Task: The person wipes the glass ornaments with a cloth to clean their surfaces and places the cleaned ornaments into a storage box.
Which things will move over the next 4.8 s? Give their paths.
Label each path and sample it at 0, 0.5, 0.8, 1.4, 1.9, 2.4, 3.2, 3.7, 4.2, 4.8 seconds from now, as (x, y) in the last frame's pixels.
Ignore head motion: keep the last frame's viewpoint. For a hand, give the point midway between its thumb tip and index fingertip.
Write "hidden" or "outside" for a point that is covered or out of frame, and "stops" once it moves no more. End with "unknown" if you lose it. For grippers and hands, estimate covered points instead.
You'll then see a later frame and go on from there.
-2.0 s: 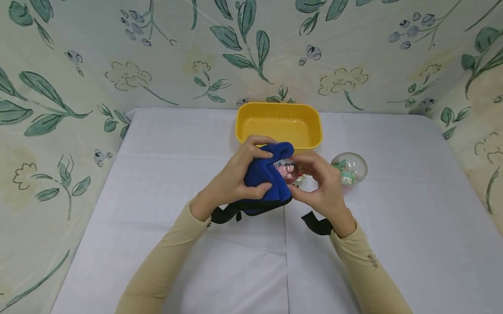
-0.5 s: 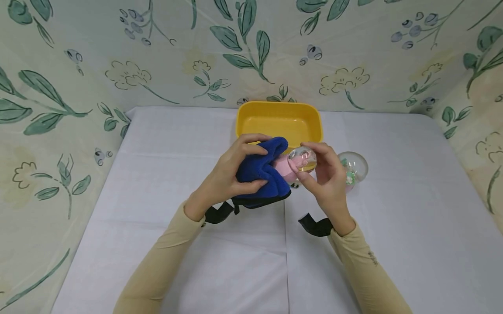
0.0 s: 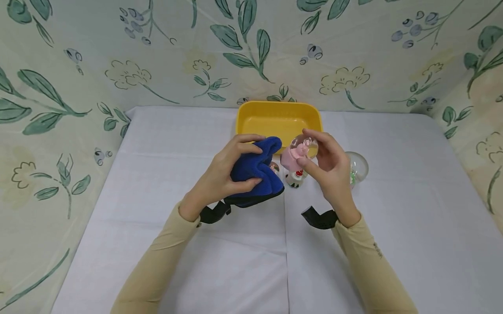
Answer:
small glass globe with pink base: (299, 153) (291, 130) (284, 117) (265, 104) (261, 105) (258, 107) (254, 116) stops
right hand: (307, 144) (298, 119) (290, 108) (272, 94) (266, 96) (263, 98) (257, 109) (257, 112) (258, 113) (260, 109)

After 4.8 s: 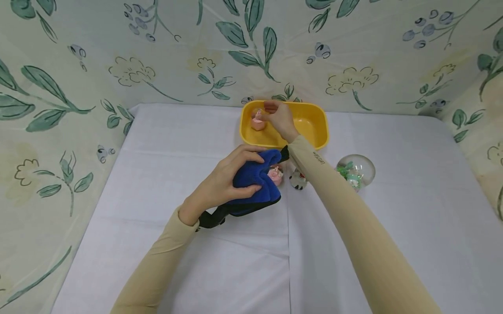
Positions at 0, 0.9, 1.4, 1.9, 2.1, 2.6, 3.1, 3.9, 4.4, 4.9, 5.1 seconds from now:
right hand: (265, 109) (277, 101) (285, 109) (288, 129) (289, 137) (286, 152) (283, 161) (279, 169) (278, 172) (276, 175) (276, 175)

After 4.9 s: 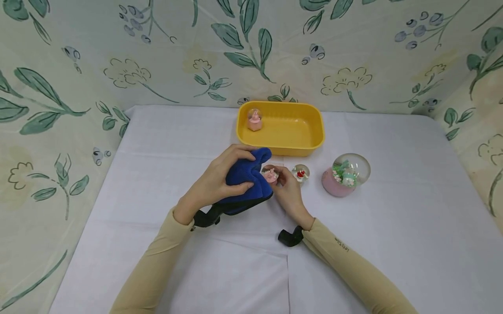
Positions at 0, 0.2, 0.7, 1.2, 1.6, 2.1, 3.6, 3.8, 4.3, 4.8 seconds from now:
blue cleaning cloth: (248, 178) (246, 177) (246, 176) (246, 173) (246, 171) (248, 170) (258, 172) (259, 171) (261, 172) (256, 171)
small glass globe with pink base: (270, 176) (270, 174) (275, 171) (279, 167) (284, 164) (281, 160) (280, 165) stops
right hand: (273, 175) (273, 175) (275, 170) (279, 166) (285, 162) (289, 160) (291, 167) stops

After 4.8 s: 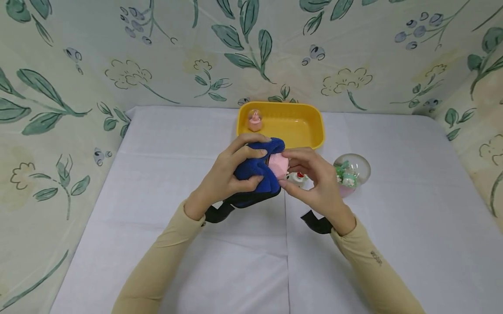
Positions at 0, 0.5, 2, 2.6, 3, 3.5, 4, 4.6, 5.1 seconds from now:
left hand: (268, 166) (271, 173) (266, 167) (265, 167) (271, 173) (269, 173) (269, 172) (273, 175) (268, 168)

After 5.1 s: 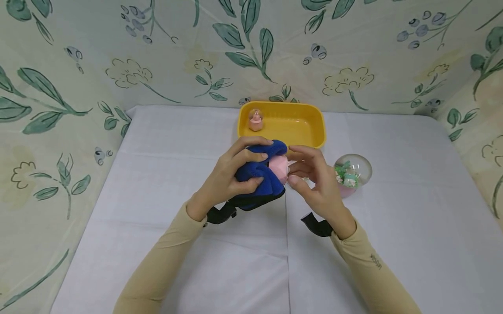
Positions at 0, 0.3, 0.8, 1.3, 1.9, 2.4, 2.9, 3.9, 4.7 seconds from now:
blue cleaning cloth: (258, 173) (255, 172) (258, 176) (259, 176) (258, 177) (262, 178) (263, 178) (262, 179) (268, 179)
small glass globe with pink base: (277, 167) (274, 168) (278, 172) (278, 169) (277, 173) (282, 172) (283, 173) (283, 176) (288, 177)
left hand: (269, 168) (265, 165) (270, 172) (269, 172) (268, 172) (274, 177) (274, 176) (274, 176) (280, 186)
right hand: (294, 164) (286, 173) (290, 174) (289, 168) (289, 178) (293, 172) (293, 168) (291, 179) (293, 171)

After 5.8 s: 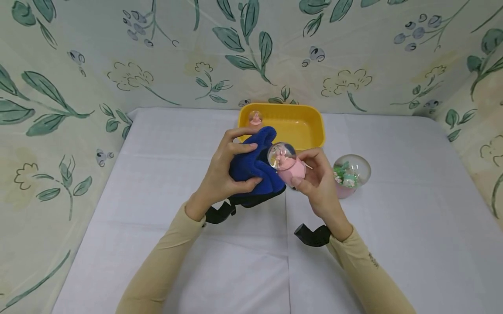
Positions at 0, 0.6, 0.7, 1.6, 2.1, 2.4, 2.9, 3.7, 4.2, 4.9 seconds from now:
blue cleaning cloth: (255, 167) (256, 168) (256, 169) (258, 172) (260, 173) (263, 178) (268, 176) (260, 179) stops
small glass globe with pink base: (286, 163) (298, 160) (301, 160) (293, 166) (284, 172) (285, 173) (288, 171) (280, 172) (283, 173) (281, 169)
right hand: (298, 167) (301, 159) (302, 157) (299, 165) (294, 176) (295, 178) (296, 169) (291, 174) (294, 172) (291, 165)

